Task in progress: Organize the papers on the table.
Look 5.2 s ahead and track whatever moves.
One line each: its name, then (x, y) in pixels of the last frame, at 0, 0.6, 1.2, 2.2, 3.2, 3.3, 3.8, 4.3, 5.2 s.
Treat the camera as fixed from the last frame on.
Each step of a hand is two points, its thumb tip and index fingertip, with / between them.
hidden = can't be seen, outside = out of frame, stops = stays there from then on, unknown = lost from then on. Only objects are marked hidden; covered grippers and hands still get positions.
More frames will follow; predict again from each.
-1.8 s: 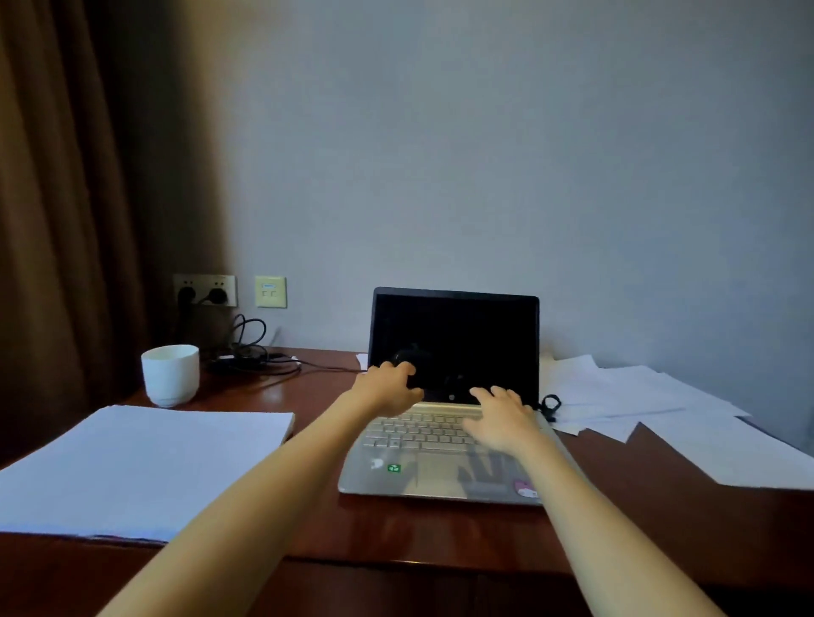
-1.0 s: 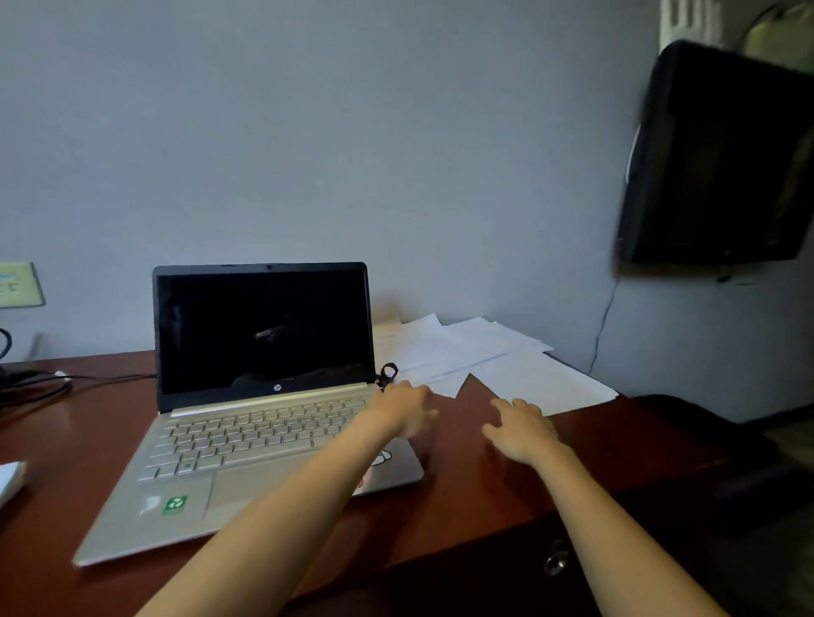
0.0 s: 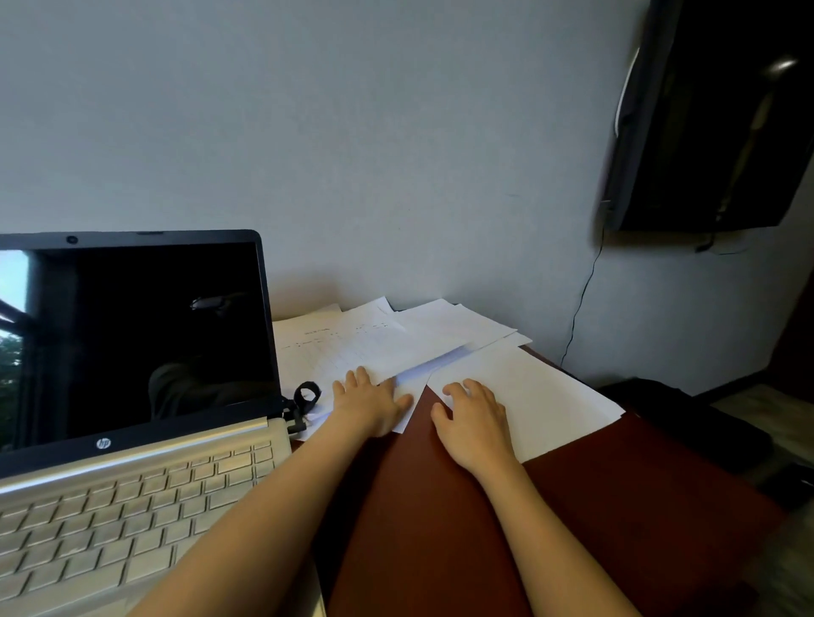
bunch of white papers with printed tables: (382, 356) (410, 367) (467, 397) (460, 418) (373, 421) (367, 423) (354, 460) (415, 503) (457, 473)
left hand: (406, 394)/(388, 379) (462, 412)/(454, 412) (412, 388)/(395, 365) (423, 404)/(393, 386) (316, 385)/(310, 370) (310, 388)/(303, 371) (293, 432)/(282, 407) (351, 452)/(357, 435) (360, 458)/(381, 434)
right hand: (439, 395)/(443, 379) (456, 366)/(462, 369) (533, 414)/(530, 405) (517, 394)/(511, 409) (493, 530)/(540, 448) (502, 531)/(541, 454) (578, 484)/(575, 457) (448, 470)/(449, 414) (550, 495)/(600, 467)

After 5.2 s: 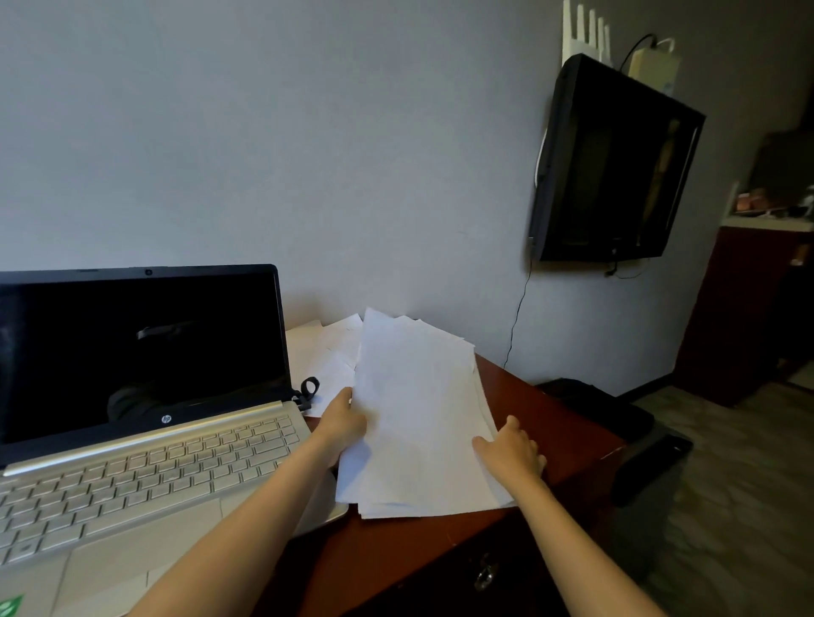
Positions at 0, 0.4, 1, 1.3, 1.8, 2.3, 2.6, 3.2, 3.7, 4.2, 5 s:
bunch of white papers with printed tables: (420, 420) (446, 346) (459, 349) (459, 359) (411, 340) (258, 321) (83, 371) outside hidden hidden hidden
left hand: (355, 419)/(368, 405) (368, 371)/(383, 338) (398, 330)/(383, 321) (406, 334)/(401, 326) (349, 325)/(353, 319) (211, 338)/(209, 318) (55, 393)/(35, 350) outside unknown
right hand: (478, 434)/(509, 418) (506, 372)/(501, 365) (520, 347)/(512, 343) (518, 350)/(518, 341) (487, 381)/(486, 380) (342, 408)/(344, 391) (239, 419)/(240, 394) outside outside outside outside

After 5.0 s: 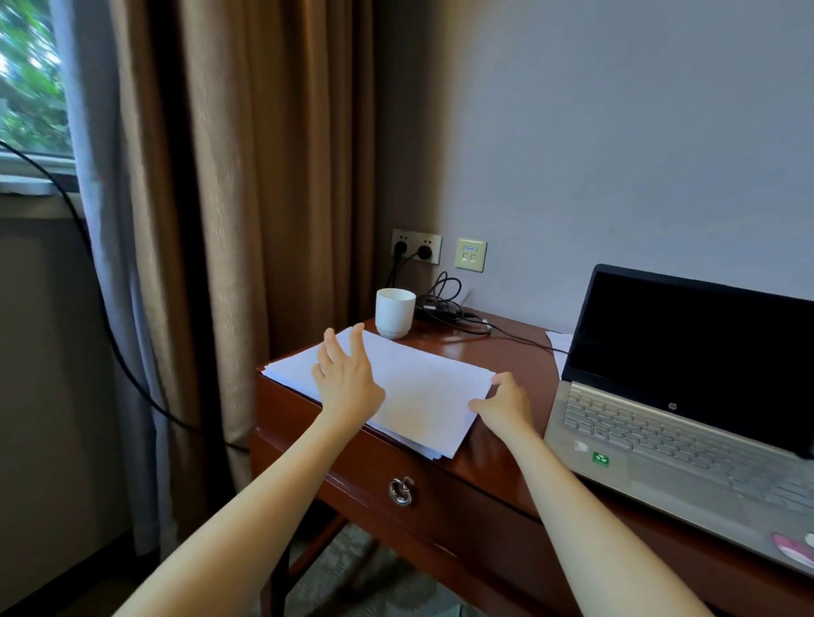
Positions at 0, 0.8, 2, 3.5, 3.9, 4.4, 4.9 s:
left hand: (364, 378)/(355, 321) (620, 396)/(624, 359) outside outside outside outside outside
right hand: (473, 402)/(491, 381) (691, 421)/(698, 393) outside outside outside outside outside

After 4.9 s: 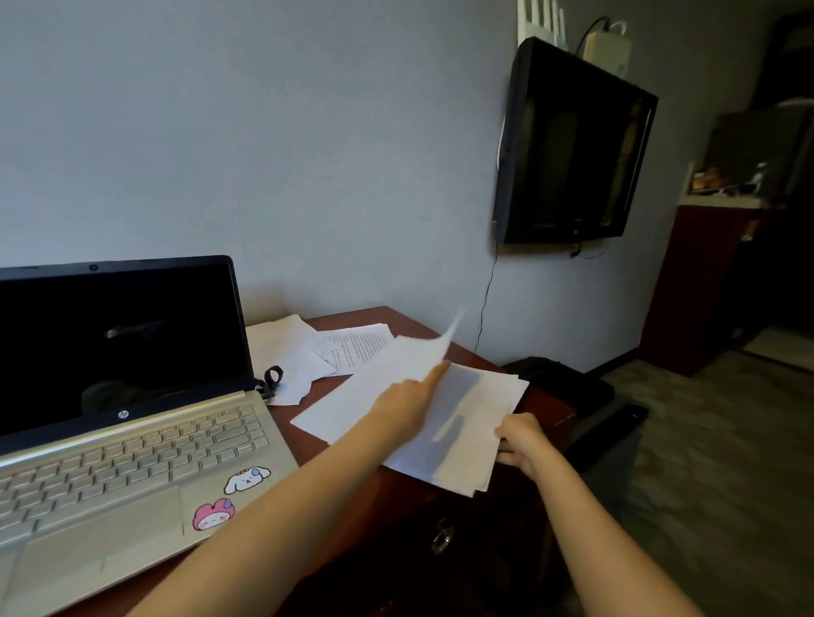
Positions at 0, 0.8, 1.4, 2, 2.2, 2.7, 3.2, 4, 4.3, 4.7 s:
bunch of blank white papers: (426, 413) (455, 395) (429, 328) (419, 323) (420, 323) (347, 284) (249, 284) (5, 333) outside outside
left hand: (418, 400)/(442, 352) (400, 383)/(371, 371) (371, 291)/(362, 278) (365, 308)/(361, 293) (361, 331)/(365, 318) (277, 310)/(274, 296) (64, 307)/(18, 260) outside outside outside
right hand: (504, 434)/(488, 423) (511, 422)/(510, 412) (488, 308)/(496, 312) (481, 315)/(466, 312) (475, 330)/(473, 322) (407, 334)/(425, 338) (287, 355)/(291, 340) (46, 383)/(61, 363) outside outside

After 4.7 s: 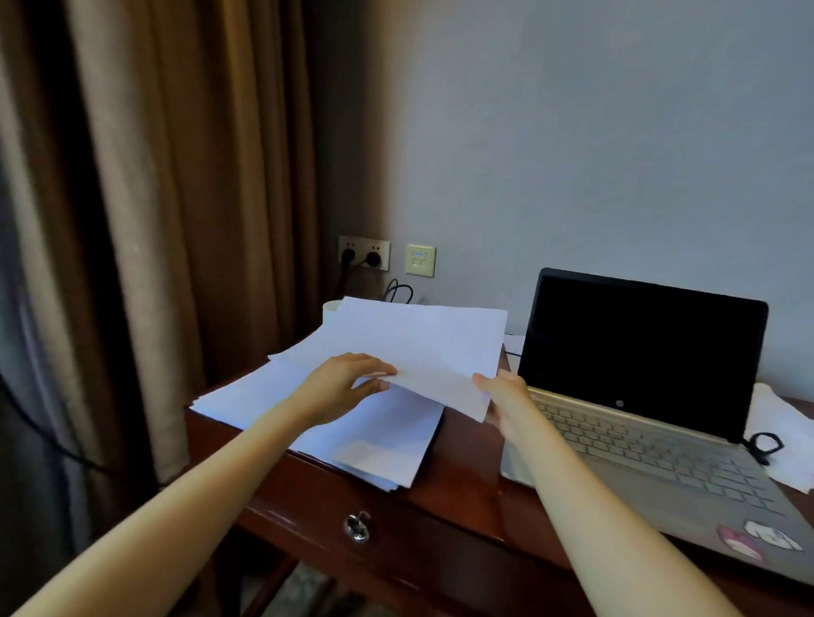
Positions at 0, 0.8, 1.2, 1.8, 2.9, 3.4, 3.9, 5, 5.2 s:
bunch of blank white papers: (407, 350) (341, 392) (341, 399) (352, 404) (352, 404) (352, 404) hidden hidden hidden
left hand: (386, 379)/(394, 367) (311, 433)/(325, 414) (316, 450)/(326, 427) (369, 413)/(380, 410) (724, 475)/(754, 481) outside outside/(795, 483) (808, 461)/(796, 449) (803, 457)/(805, 457)
right hand: (472, 379)/(471, 372) (408, 418)/(407, 409) (412, 431)/(423, 426) (453, 412)/(459, 397) outside outside outside outside outside

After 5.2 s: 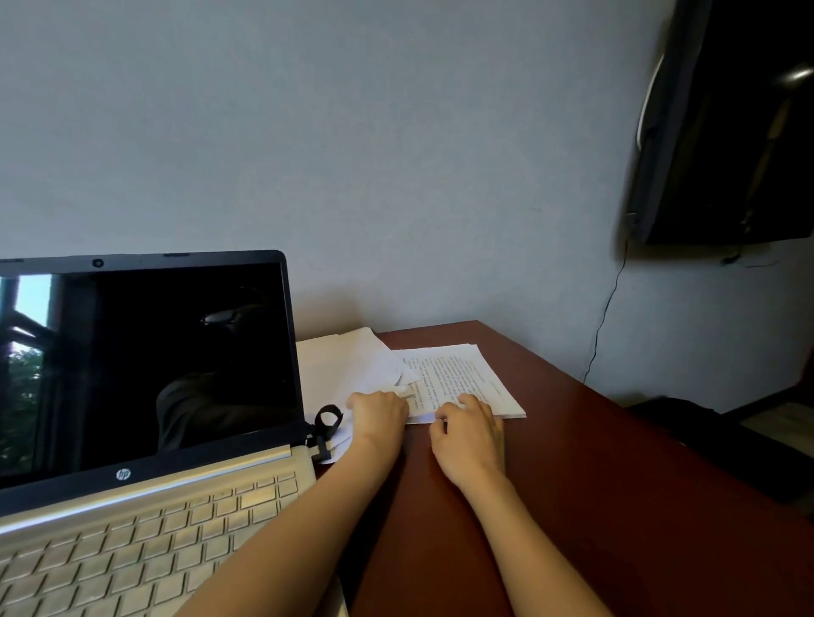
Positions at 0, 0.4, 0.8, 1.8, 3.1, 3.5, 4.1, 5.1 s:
bunch of white papers, some with text: (360, 378) (358, 371) (366, 383) (409, 388) (520, 471) (561, 492) (531, 540) (519, 583)
left hand: (376, 410)/(383, 403) (381, 392)/(381, 388) (351, 465)/(318, 485) (376, 471)/(321, 498) (429, 491)/(451, 502) (406, 515)/(413, 525) (403, 508)/(428, 509) (427, 468)/(435, 502)
right hand: (438, 407)/(434, 399) (397, 395)/(390, 398) (355, 416)/(354, 402) (448, 427)/(456, 417) (670, 575)/(644, 571) (771, 556)/(747, 563) (613, 538)/(683, 479) (615, 550)/(641, 514)

